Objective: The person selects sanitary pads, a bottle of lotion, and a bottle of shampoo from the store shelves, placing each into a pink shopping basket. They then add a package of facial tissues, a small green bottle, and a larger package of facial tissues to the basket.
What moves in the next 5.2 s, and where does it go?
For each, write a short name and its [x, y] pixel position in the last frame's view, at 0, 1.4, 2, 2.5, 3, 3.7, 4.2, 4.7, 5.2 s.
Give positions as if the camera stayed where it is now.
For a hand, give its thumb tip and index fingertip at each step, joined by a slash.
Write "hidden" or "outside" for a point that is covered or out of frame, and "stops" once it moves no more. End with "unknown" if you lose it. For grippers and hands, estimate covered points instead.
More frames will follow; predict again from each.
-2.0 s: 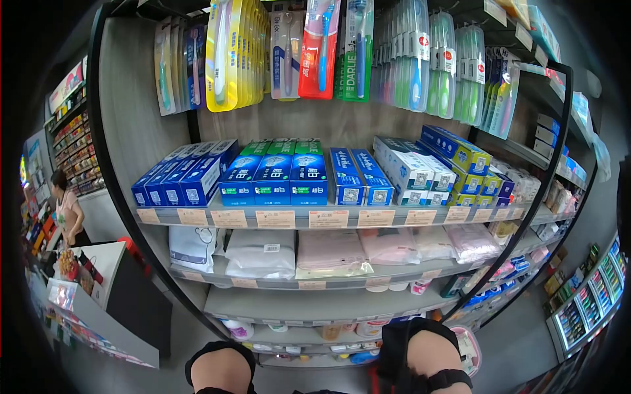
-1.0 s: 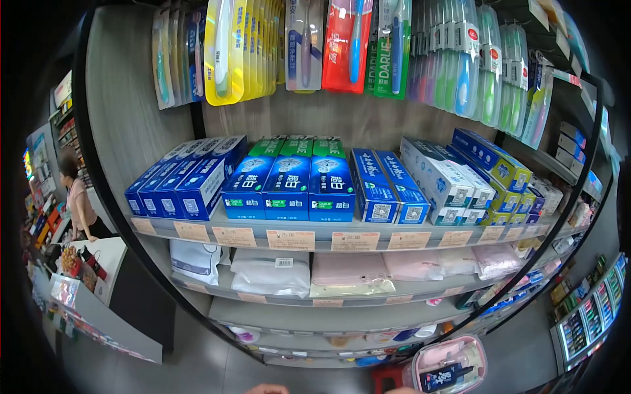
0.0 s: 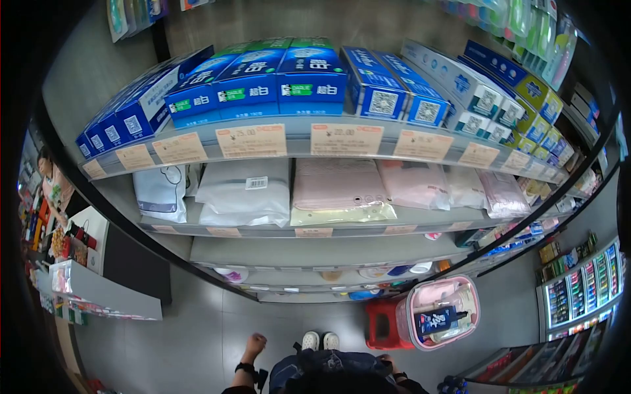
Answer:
peach pump bottle: [331, 275] [333, 275] [329, 284] [358, 295] [456, 305] [432, 301] stops
left hand: [265, 338]/[266, 340] [341, 275]/[336, 264] [332, 293]/[329, 273] [368, 305]/[365, 281] [456, 312]/[467, 290] [371, 314]/[369, 302] [322, 317]/[318, 307] [267, 299]/[260, 281] [265, 287]/[263, 261]
right hand: [375, 359]/[374, 358] [385, 336]/[388, 329] [337, 305]/[347, 277] [366, 309]/[367, 292] [458, 305]/[465, 298] [455, 295]/[462, 290] [439, 311]/[446, 305] [397, 341]/[399, 337] [393, 350]/[397, 345]

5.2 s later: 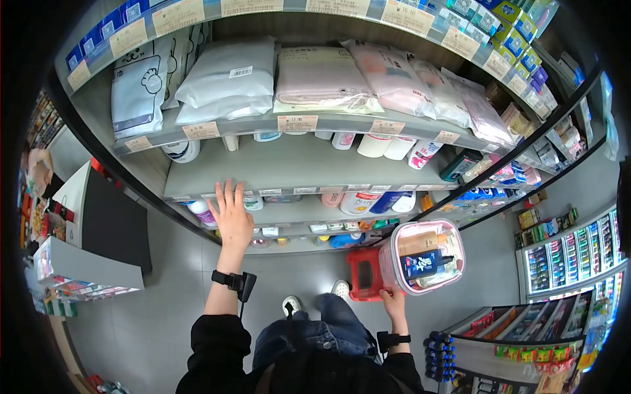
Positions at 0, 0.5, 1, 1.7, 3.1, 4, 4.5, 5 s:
small orange bottle: hidden hidden hidden hidden [365, 252] [426, 279] stops
left hand: [242, 215]/[240, 183] [242, 215]/[239, 186] [241, 218]/[241, 185] [250, 213]/[241, 177] [257, 211]/[244, 179] [252, 208]/[246, 176] stops
right hand: [382, 291]/[385, 285] [376, 295]/[378, 290] [372, 299]/[374, 294] [365, 236]/[387, 227] [370, 252]/[377, 247] [440, 271]/[439, 271] [433, 274]/[445, 273] [372, 240]/[380, 230]

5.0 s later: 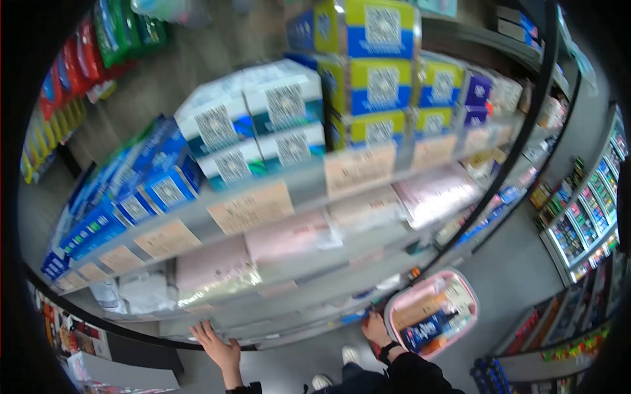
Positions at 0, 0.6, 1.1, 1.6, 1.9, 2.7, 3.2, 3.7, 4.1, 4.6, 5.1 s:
green bottle: hidden hidden hidden hidden [372, 309] [360, 350] [370, 352] [420, 327] [465, 310] [431, 344] [418, 351]
right hand: [364, 325]/[371, 313] [366, 297]/[373, 291] [368, 293]/[373, 290] [365, 312]/[369, 310] [366, 311]/[370, 316] [370, 364]/[369, 366] [383, 372]/[382, 371] [436, 341]/[432, 343] [474, 320]/[474, 325] [439, 341]/[443, 333] [418, 356]/[421, 348]

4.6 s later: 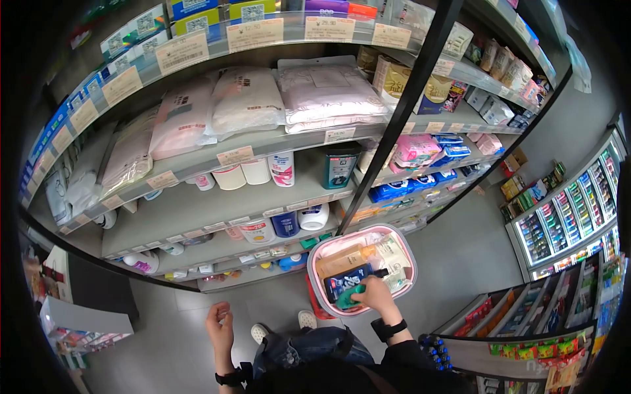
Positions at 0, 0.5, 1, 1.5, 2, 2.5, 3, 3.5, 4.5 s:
green bottle: [350, 297] [340, 305] [337, 304] [339, 304] [344, 305] [344, 305] [344, 305] [344, 305] hidden
cream and pink towel package: [392, 259] [392, 259] [392, 259] [392, 259] [392, 259] [392, 259] [390, 258] [399, 241] [380, 319]
left hand: [227, 313]/[227, 306] [225, 325]/[222, 317] [228, 322]/[226, 315] [212, 327]/[211, 319] [219, 318]/[221, 309] [247, 313]/[248, 304] [302, 310]/[298, 303] [301, 321]/[295, 315] [373, 363]/[365, 332]
right hand: [355, 295]/[362, 287] [336, 309]/[341, 301] [332, 308]/[337, 300] [336, 315]/[341, 303] [343, 358]/[347, 351] [376, 333]/[381, 326] [393, 264]/[392, 266] [399, 256]/[401, 263] [411, 323]/[406, 301]

